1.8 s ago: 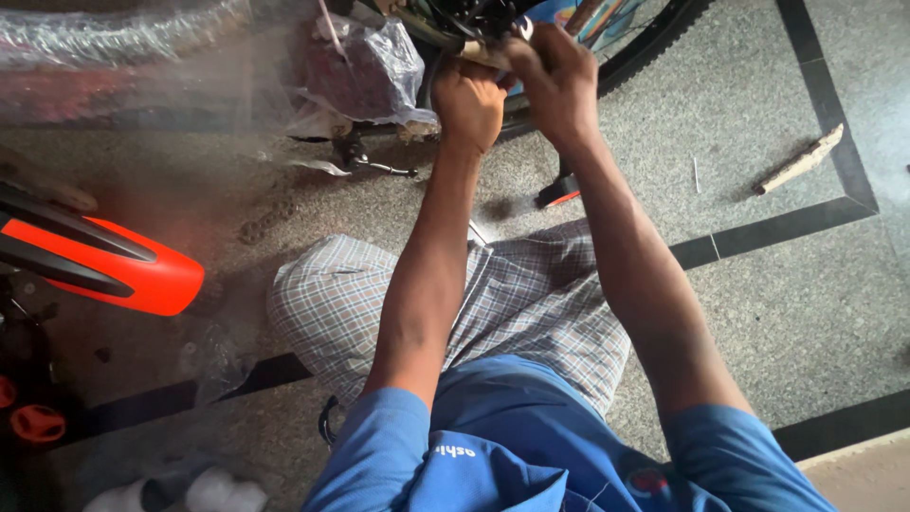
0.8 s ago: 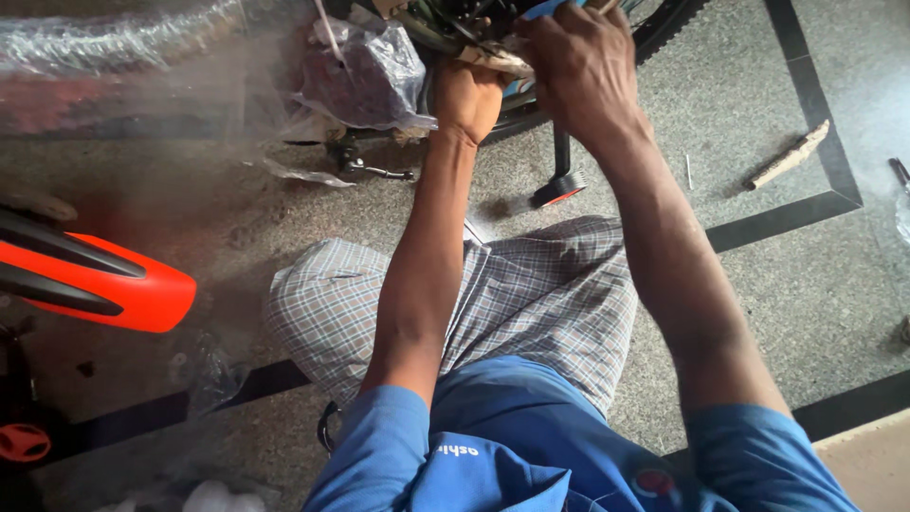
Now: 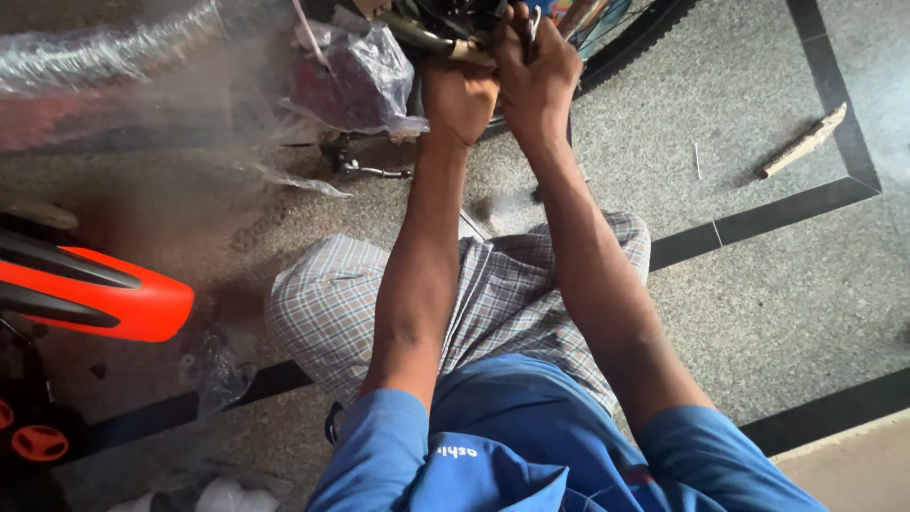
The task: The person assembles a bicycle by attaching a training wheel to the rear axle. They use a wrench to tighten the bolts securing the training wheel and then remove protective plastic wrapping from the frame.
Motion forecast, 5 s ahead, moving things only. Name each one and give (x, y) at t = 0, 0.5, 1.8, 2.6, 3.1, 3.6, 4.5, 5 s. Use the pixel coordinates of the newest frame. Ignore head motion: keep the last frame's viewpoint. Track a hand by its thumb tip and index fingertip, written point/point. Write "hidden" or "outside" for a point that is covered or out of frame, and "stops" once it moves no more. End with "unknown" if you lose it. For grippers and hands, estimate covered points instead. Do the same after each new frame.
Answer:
small open-end wrench: (533, 28) (538, 35) (564, 11) (537, 22) (521, 29) (501, 57) hidden hidden
left hand: (492, 57)/(502, 45) (491, 61)/(496, 53) (505, 53)/(509, 38) (464, 46)/(485, 34) (465, 59)/(484, 46) (435, 48)/(453, 34) (448, 30)/(475, 11) (470, 35)/(491, 15)
right hand: (507, 22)/(517, 54) (507, 36)/(522, 50) (572, 77)/(588, 85) (509, 44)/(515, 44) (506, 36)/(504, 24) (493, 40)/(504, 33) (531, 89)/(541, 86) (547, 77)/(550, 78)

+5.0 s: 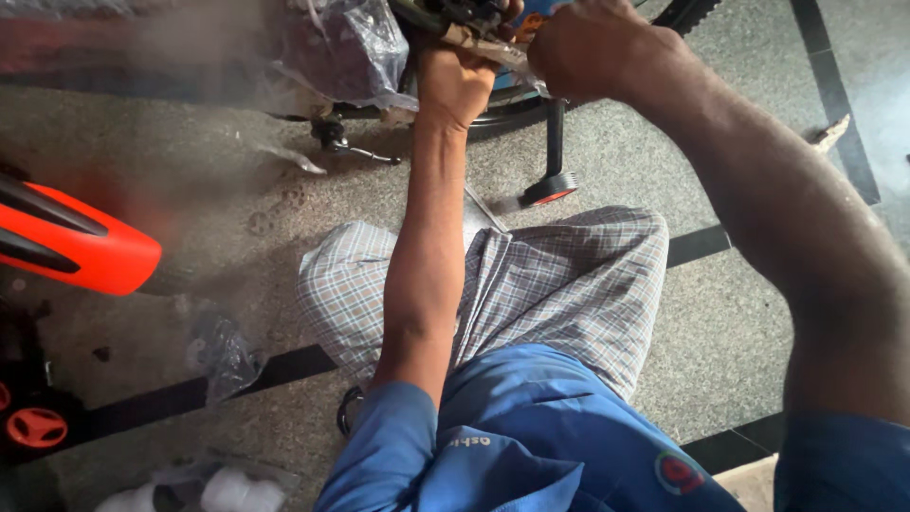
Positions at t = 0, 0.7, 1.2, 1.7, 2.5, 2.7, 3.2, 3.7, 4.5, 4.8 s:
small open-end wrench: hidden hidden hidden hidden (510, 37) (491, 48) hidden hidden (509, 33) (510, 34)
left hand: (468, 20)/outside (478, 25)/(494, 2) (470, 16)/outside (462, 19)/(488, 0) (448, 13)/outside (444, 15)/outside (450, 18)/(475, 2) (450, 24)/(477, 6) (456, 24)/(476, 5) (459, 22)/(486, 0)
right hand: (545, 62)/(548, 64) (545, 56)/(551, 57) (556, 60)/(560, 64) (543, 25)/(537, 22) (521, 33)/(519, 34) (497, 59)/(488, 72) (521, 41)/(512, 31) (535, 31)/(523, 23) (527, 43)/(525, 28) (532, 40)/(524, 25)

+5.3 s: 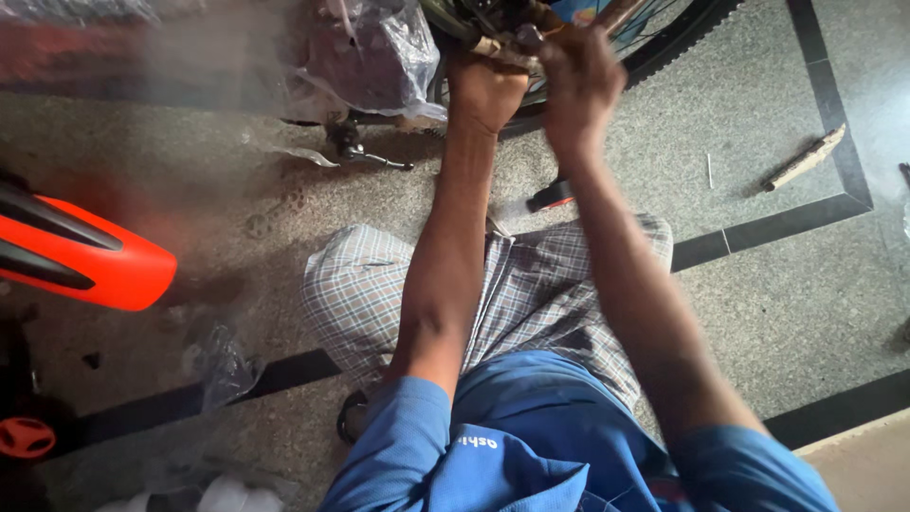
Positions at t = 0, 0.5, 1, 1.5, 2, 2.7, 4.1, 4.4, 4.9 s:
small open-end wrench: (537, 41) (570, 78) (563, 136) (558, 162) (560, 60) (582, 25) (584, 16) hidden hidden
left hand: (468, 14)/outside (472, 27)/(497, 5) (520, 23)/(500, 23) (520, 26)/(503, 35) (474, 26)/outside (504, 16)/(538, 7) (546, 20)/outside (544, 29)/outside outside
right hand: (549, 41)/(553, 39) (560, 87)/(569, 82) (551, 141)/(556, 136) (549, 169)/(553, 164) (570, 72)/(574, 65) (591, 39)/(589, 29) (613, 17)/(618, 1) (604, 7)/(615, 8) (599, 30)/(591, 37)

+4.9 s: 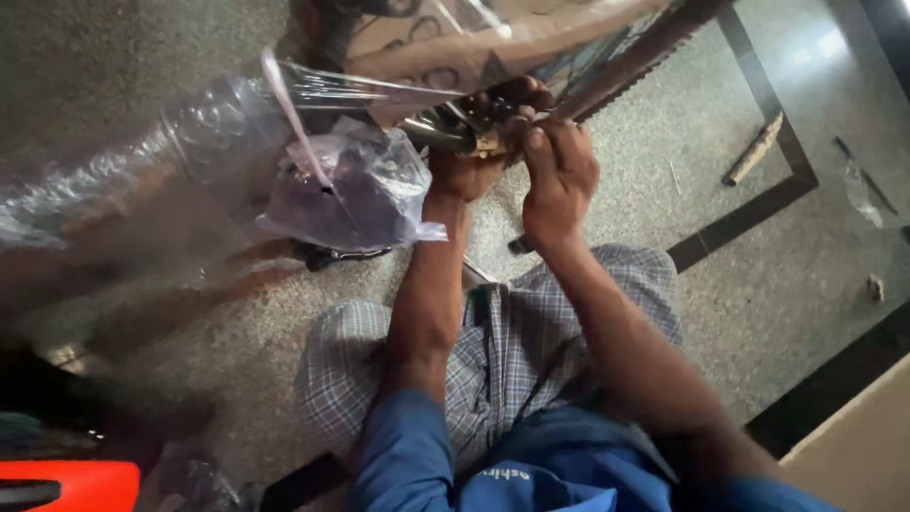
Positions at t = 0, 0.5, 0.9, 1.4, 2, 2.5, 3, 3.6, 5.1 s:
small open-end wrench: hidden hidden hidden (537, 148) (555, 180) (596, 98) (595, 103) (630, 107) hidden
child's bicycle with training wheels: (462, 121) (462, 121) (462, 121) (462, 121) (462, 121) (398, 152) (399, 153) (429, 178) (410, 169)
left hand: (477, 103)/(523, 91) (472, 115)/(497, 97) (486, 111)/(529, 93) (472, 107)/(502, 89) (461, 113)/(450, 115) (442, 129)/(439, 133) (446, 131)/(440, 135) (446, 128)/(443, 138) (203, 235)/(165, 229)
right hand: (538, 137)/(531, 139) (544, 116)/(545, 113) (562, 121)/(569, 129) (546, 132)/(549, 123) (544, 187)/(550, 178) (596, 80)/(588, 88) (606, 74)/(591, 85) (619, 92)/(594, 102) outside

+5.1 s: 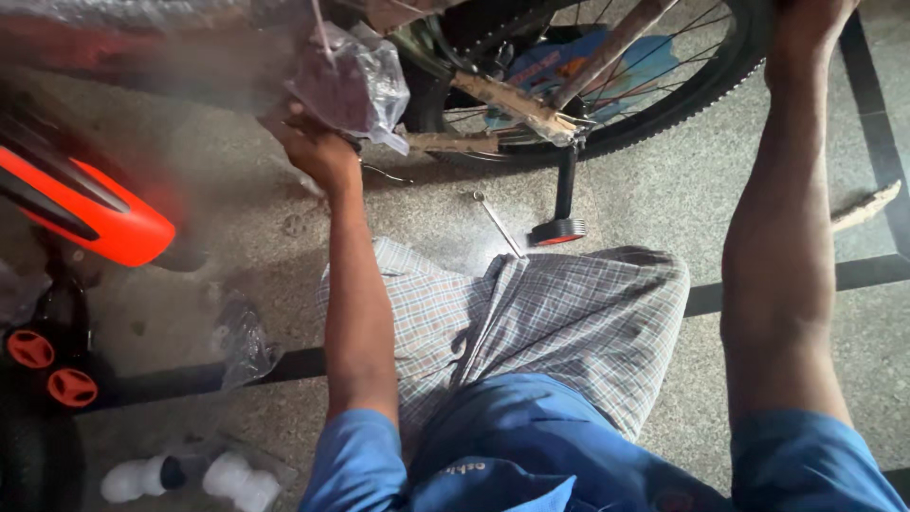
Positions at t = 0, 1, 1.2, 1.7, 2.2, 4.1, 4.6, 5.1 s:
small open-end wrench: hidden (773, 51) (811, 87) (764, 76) (748, 217) hidden hidden hidden
child's bicycle with training wheels: (455, 74) (477, 63) (511, 60) (557, 56) (568, 84) (509, 100) (532, 88) (553, 77)
left hand: (297, 104)/(274, 96) (508, 97)/(490, 85) (519, 99)/(508, 87) (509, 100)/(461, 97) (492, 94)/(464, 83) (394, 90)/(349, 67) unknown
right hand: outside (758, 49)/(729, 50) (791, 85)/(759, 74) (760, 78)/(741, 115) (736, 203)/(703, 219) unknown

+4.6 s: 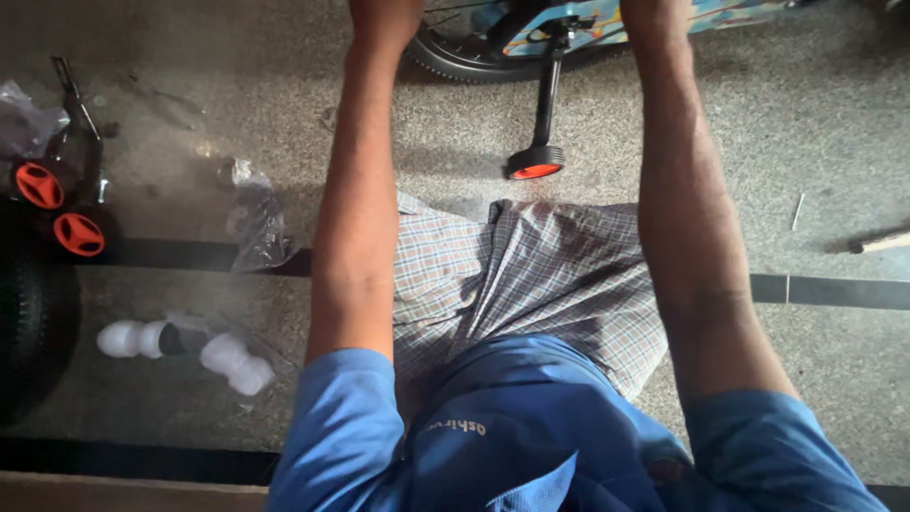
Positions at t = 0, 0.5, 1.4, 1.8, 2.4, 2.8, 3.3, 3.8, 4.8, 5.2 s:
small open-end wrench: hidden hidden outside outside outside (603, 98) hidden hidden hidden hidden
long silver spanner: hidden hidden hidden hidden (447, 90) (412, 195) (489, 212) (491, 251) (518, 88) (512, 106)
child's bicycle with training wheels: (607, 4) (633, 0) outside outside outside (467, 40) stops

